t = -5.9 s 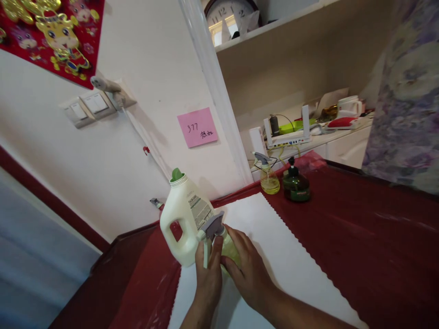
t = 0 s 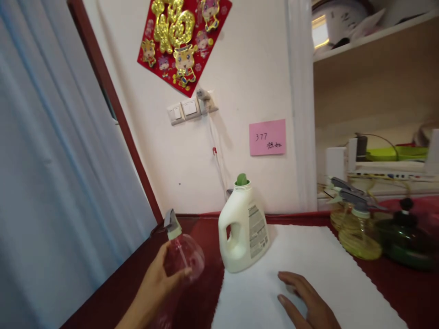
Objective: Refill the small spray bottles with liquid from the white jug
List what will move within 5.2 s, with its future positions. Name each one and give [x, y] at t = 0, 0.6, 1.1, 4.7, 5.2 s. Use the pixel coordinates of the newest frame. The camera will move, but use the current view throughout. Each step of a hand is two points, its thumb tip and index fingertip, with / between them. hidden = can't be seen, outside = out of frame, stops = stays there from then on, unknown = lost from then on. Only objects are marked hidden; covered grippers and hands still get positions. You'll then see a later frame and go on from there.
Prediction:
white jug with green spout: [244, 227] [244, 227] [244, 227] [185, 275] hidden
pink spray bottle: [186, 258] [262, 294] [266, 304] [265, 298] [269, 299]
grey and green trigger spray head: [171, 223] [237, 245] [248, 258] hidden hidden
left hand: [191, 264]/[182, 239] [266, 308]/[245, 261] [261, 315]/[245, 267] [158, 267]/[168, 237] unknown
right hand: [282, 292]/[277, 278] outside/[263, 263] outside/[260, 266] outside/[267, 265] outside/[268, 267]

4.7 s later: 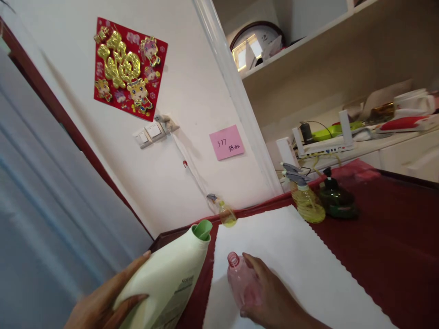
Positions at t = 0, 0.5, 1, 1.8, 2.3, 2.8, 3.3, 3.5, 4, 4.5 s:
white jug with green spout: [163, 282] hidden hidden [178, 253] [177, 250] [175, 247] [175, 246] stops
pink spray bottle: [244, 282] [244, 282] [250, 268] [256, 258] stops
right hand: [249, 308]/[244, 254] [248, 312]/[243, 256] [249, 289]/[253, 245] [255, 276]/[258, 237] stops

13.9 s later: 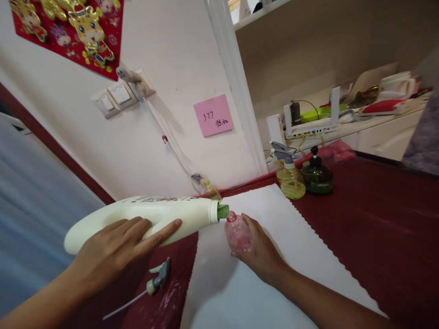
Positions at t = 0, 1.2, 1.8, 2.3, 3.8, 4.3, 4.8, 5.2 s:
white jug with green spout: [143, 220] [173, 222] [209, 201] [207, 202] [209, 192] stops
grey and green trigger spray head: [160, 275] [160, 275] [160, 275] [160, 275] [178, 185] [223, 201] stops
left hand: [149, 240]/[178, 222] [161, 225]/[163, 204] [195, 201]/[186, 192] [200, 212]/[178, 197] [186, 198]/[183, 187] [231, 211]/[227, 201] [231, 216]/[229, 207] [233, 213]/[229, 205]

